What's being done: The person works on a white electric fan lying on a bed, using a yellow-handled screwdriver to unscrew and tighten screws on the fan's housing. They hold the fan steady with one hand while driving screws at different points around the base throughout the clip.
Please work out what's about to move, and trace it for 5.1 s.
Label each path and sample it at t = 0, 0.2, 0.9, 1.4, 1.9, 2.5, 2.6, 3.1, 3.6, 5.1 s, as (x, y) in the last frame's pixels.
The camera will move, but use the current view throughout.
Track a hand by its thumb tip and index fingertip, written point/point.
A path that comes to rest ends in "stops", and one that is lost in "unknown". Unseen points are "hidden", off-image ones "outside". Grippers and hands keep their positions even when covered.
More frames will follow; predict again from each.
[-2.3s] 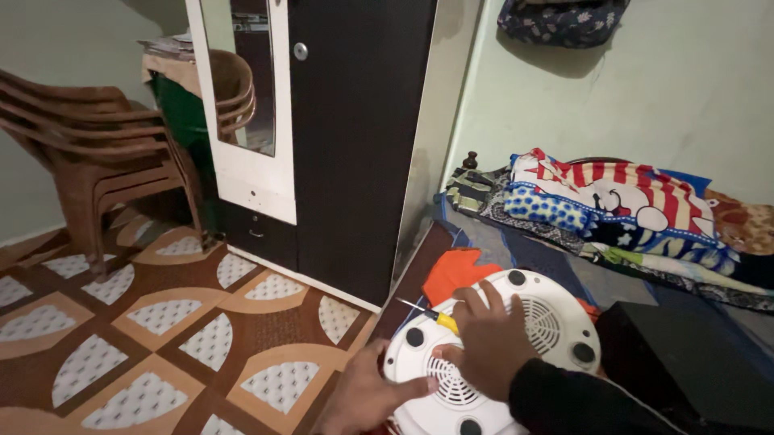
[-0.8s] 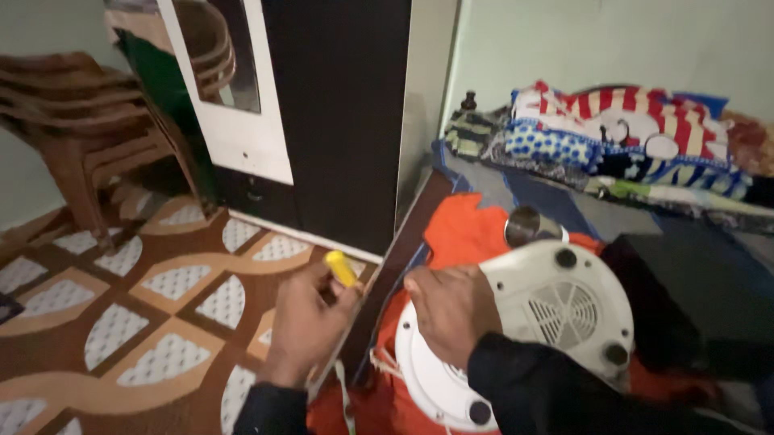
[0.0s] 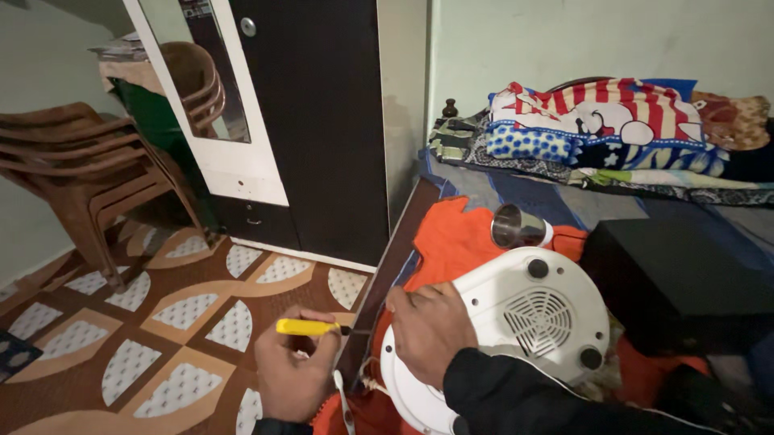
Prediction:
white appliance with vented base: (496, 338) (494, 338) (500, 348) stops
yellow-handled screwdriver: (319, 329) (310, 333) (326, 365) (360, 380) (368, 377) (369, 379) (368, 379) (368, 379) (372, 377) (376, 379)
left hand: (331, 331)/(331, 324) (322, 332)/(318, 326) (338, 356)/(334, 358) (373, 375)/(362, 378) (380, 374)/(370, 379) (384, 374)/(368, 379) (383, 374)/(369, 376) (385, 372)/(370, 377) (383, 375)/(375, 367) (389, 369)/(373, 374)
right hand: (396, 317)/(397, 311) (395, 321)/(398, 303) (402, 340)/(413, 337) (414, 337)/(421, 333) (413, 324)/(422, 324) (410, 322)/(420, 323) stops

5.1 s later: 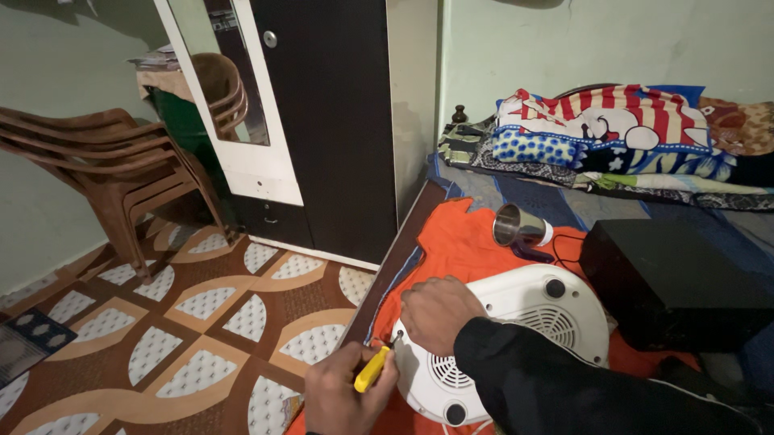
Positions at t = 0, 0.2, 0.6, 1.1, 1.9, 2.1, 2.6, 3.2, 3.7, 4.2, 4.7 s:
yellow-handled screwdriver: (376, 364) (378, 364) (380, 362) (375, 359) (378, 367) (378, 366) (377, 360) (380, 360) (390, 353) (389, 341) (382, 340)
left hand: (389, 355)/(373, 359) (393, 353)/(374, 361) (396, 355)/(378, 354) (388, 355)/(376, 344) (387, 371)/(384, 346) (387, 365)/(382, 348) (388, 360)/(380, 345) (388, 364)/(387, 344) (398, 351)/(384, 343) (396, 349)/(387, 336) (402, 338)/(373, 314)

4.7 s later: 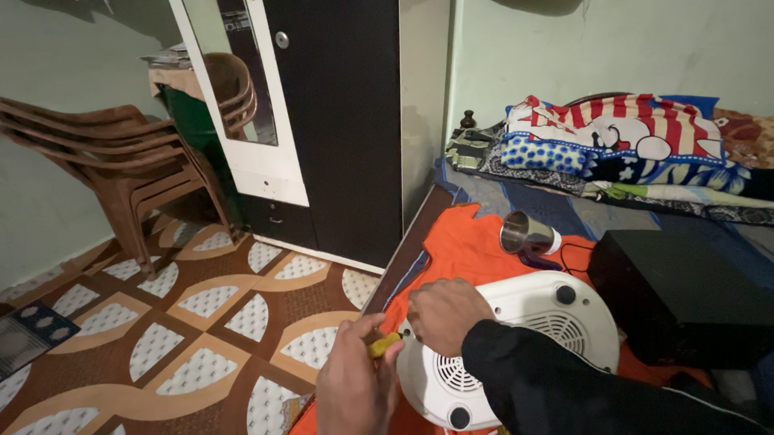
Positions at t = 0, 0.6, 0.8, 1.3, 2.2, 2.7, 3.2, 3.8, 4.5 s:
yellow-handled screwdriver: (386, 344) (396, 341) (389, 328) (373, 300) (437, 283) (447, 275) (429, 273) (439, 276) (437, 283)
left hand: (405, 343)/(377, 318) (401, 359)/(404, 325) (407, 346)/(403, 327) (370, 294)/(364, 275) (428, 319)/(430, 302) (442, 341)/(450, 321) (437, 330)/(443, 322) (432, 321)/(432, 305) (429, 319)/(426, 303)
right hand: (418, 320)/(431, 322) (422, 322)/(429, 319) (417, 324)/(425, 318) (410, 312)/(423, 315) (436, 297)/(449, 288) (444, 290)/(453, 280) (425, 290)/(428, 280) (432, 291)/(442, 278) (433, 299)/(439, 289)

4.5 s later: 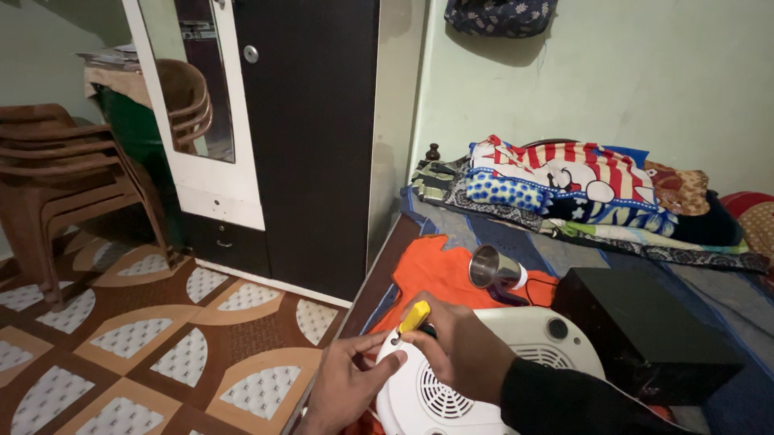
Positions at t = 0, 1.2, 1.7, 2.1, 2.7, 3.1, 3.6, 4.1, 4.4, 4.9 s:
yellow-handled screwdriver: (412, 319) (413, 323) (408, 306) (408, 310) (399, 321) (392, 328) (401, 305) (405, 321) (402, 322) (398, 330)
right hand: (408, 336)/(414, 325) (412, 342)/(408, 329) (396, 331)/(394, 272) (416, 327)/(418, 298) (405, 319)/(418, 306) (397, 323)/(411, 313) (418, 301)/(416, 295) (419, 325)/(412, 315) (415, 327)/(408, 314) (429, 330)/(405, 326)

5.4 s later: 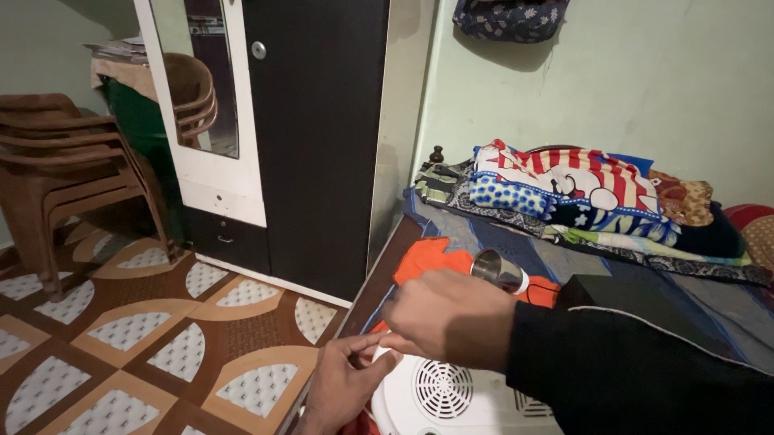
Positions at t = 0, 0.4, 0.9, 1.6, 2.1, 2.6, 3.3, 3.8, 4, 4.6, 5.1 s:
yellow-handled screwdriver: hidden hidden hidden hidden (400, 332) (395, 332) (404, 328) (413, 323) stops
right hand: (393, 353)/(433, 334) (419, 340)/(411, 319) (389, 345)/(430, 320) (399, 331)/(424, 322) (426, 347)/(423, 327) (407, 340)/(417, 314) (400, 324)/(427, 313) (424, 333)/(430, 327) (424, 335)/(427, 327) (425, 338)/(434, 331) (407, 337)/(425, 314)

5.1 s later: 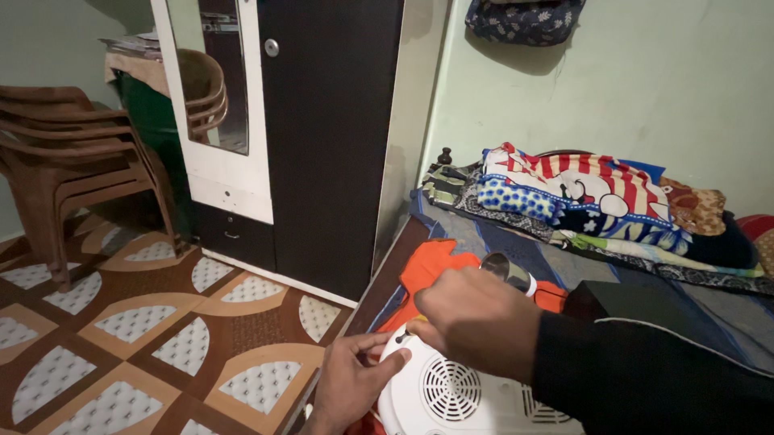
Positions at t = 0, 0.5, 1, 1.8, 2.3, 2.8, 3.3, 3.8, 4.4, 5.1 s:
right hand: (413, 338)/(432, 316) (433, 337)/(424, 312) (423, 344)/(413, 300) (406, 340)/(432, 322) (407, 346)/(428, 323) (430, 346)/(413, 316) (402, 344)/(430, 324) (437, 334)/(421, 317) (449, 338)/(421, 331) (439, 332)/(418, 326)

